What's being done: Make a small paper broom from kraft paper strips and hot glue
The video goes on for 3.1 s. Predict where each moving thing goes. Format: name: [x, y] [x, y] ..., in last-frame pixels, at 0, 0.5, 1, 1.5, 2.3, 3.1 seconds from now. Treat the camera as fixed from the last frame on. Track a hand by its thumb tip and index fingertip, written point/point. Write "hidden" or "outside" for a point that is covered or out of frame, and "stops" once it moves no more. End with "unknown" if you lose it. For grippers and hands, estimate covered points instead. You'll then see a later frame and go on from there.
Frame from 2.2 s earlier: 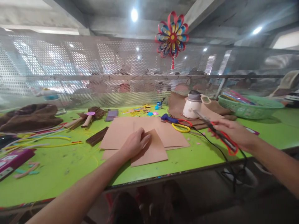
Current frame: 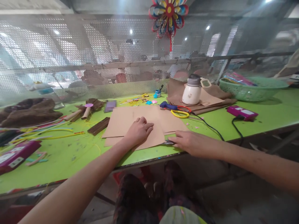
orange and black utility knife: [171, 142] [165, 149] [171, 122] [168, 145] [169, 145] [165, 148]
left hand: [152, 127]/[154, 125] [152, 128]/[154, 125] [150, 126]/[145, 125] [146, 122]/[144, 125] [148, 125]/[147, 126] [149, 126]/[147, 126]
right hand: [175, 146]/[168, 142] [176, 154]/[170, 151] [170, 124]/[169, 124] [169, 148]/[167, 145] [171, 149]/[172, 146] [167, 153]/[171, 154]

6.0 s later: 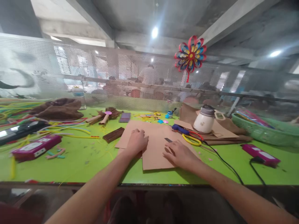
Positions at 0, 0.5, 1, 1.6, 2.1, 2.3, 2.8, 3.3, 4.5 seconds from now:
folded kraft paper sheet: [156, 154] [154, 153] [151, 133] [155, 134] [157, 133] [158, 133] [159, 132] [163, 138] [159, 156]
left hand: [147, 137]/[145, 137] [141, 133]/[140, 130] [139, 127]/[138, 127] [149, 125]/[149, 120] [149, 121]/[151, 123] [155, 127]/[155, 127] [155, 128]/[153, 127] [159, 132]/[157, 132] [154, 151]/[155, 146]
right hand: [164, 153]/[165, 149] [172, 159]/[162, 158] [160, 141]/[156, 144] [166, 132]/[164, 136] [168, 131]/[167, 136] [168, 131]/[167, 133] [168, 132]/[168, 134] [172, 128]/[170, 126] [158, 145]/[158, 147]

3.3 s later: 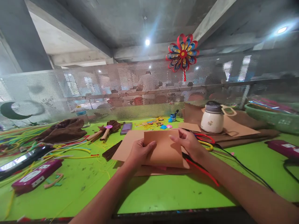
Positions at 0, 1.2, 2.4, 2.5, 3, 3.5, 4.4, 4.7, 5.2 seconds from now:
folded kraft paper sheet: [163, 149] [164, 171] [163, 173] [163, 173] [161, 172] [161, 170] [159, 173] [159, 173] [158, 172]
left hand: [158, 143]/[157, 142] [155, 167]/[155, 160] [166, 203]/[165, 200] [166, 203]/[165, 200] [166, 203]/[162, 203] [163, 200]/[163, 203] [145, 202]/[145, 201] [143, 202]/[144, 203] [160, 212]/[157, 196]
right hand: [171, 137]/[170, 134] [162, 156]/[162, 159] [161, 157]/[163, 158] [161, 156]/[162, 158] [164, 154]/[161, 155] [173, 211]/[163, 193] [183, 215]/[177, 192] [183, 218]/[178, 194] outside/[164, 196]

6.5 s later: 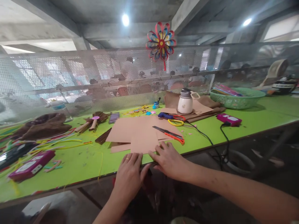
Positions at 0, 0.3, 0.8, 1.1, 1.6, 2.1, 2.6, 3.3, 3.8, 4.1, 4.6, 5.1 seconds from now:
orange and black utility knife: [170, 134] [170, 134] [169, 135] [166, 132] [166, 135] [167, 134] [168, 136] [174, 139] [175, 139] [175, 139] [175, 139] [175, 142]
right hand: [155, 168]/[150, 154] [160, 169]/[157, 153] [176, 138]/[176, 136] [170, 136]/[170, 137] [173, 140]/[167, 137] [173, 139]/[167, 136] [175, 141]/[169, 138] [182, 145]/[175, 140] [182, 145]/[176, 140] [182, 145]/[176, 140] [183, 145]/[175, 140] [184, 148]/[175, 143]

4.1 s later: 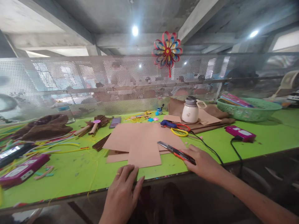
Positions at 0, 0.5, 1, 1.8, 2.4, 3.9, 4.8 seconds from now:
orange and black utility knife: [178, 153] [179, 153] [178, 156] [180, 160] [182, 165] [187, 172] [186, 181]
folded kraft paper sheet: [144, 154] [144, 154] [144, 154] [151, 156] [151, 161] [150, 162] [149, 164]
left hand: [141, 179]/[140, 169] [141, 179]/[140, 169] [141, 178]/[140, 169] [153, 164]/[153, 160] [156, 161]/[156, 154] [154, 153]/[156, 149] [154, 153]/[155, 148]
right hand: [187, 160]/[179, 153] [188, 160]/[179, 153] [189, 164]/[179, 156] [184, 163]/[176, 160] [191, 168]/[177, 163] [193, 177]/[184, 170] [192, 186]/[182, 178]

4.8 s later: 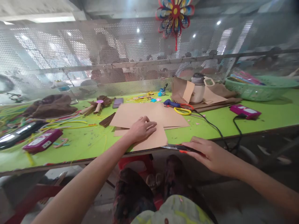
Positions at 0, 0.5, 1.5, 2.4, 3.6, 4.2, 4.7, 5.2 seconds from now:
orange and black utility knife: [185, 149] [187, 152] [182, 155] [171, 158] [180, 114] [160, 112] stops
folded kraft paper sheet: [151, 138] [154, 140] [154, 140] [154, 140] [153, 140] [152, 140] [149, 145] [159, 133]
left hand: [156, 128]/[157, 124] [156, 129]/[155, 124] [156, 130]/[158, 125] [156, 130]/[159, 125] [150, 124]/[150, 126] [144, 121]/[144, 126] [141, 121]/[142, 126] [137, 112]/[139, 121]
right hand: [190, 152]/[182, 147] [196, 157]/[187, 147] [186, 157]/[177, 149] [178, 160]/[169, 154] [185, 119]/[181, 115] [156, 132]/[162, 128] [159, 138]/[161, 132] [165, 118]/[167, 118]

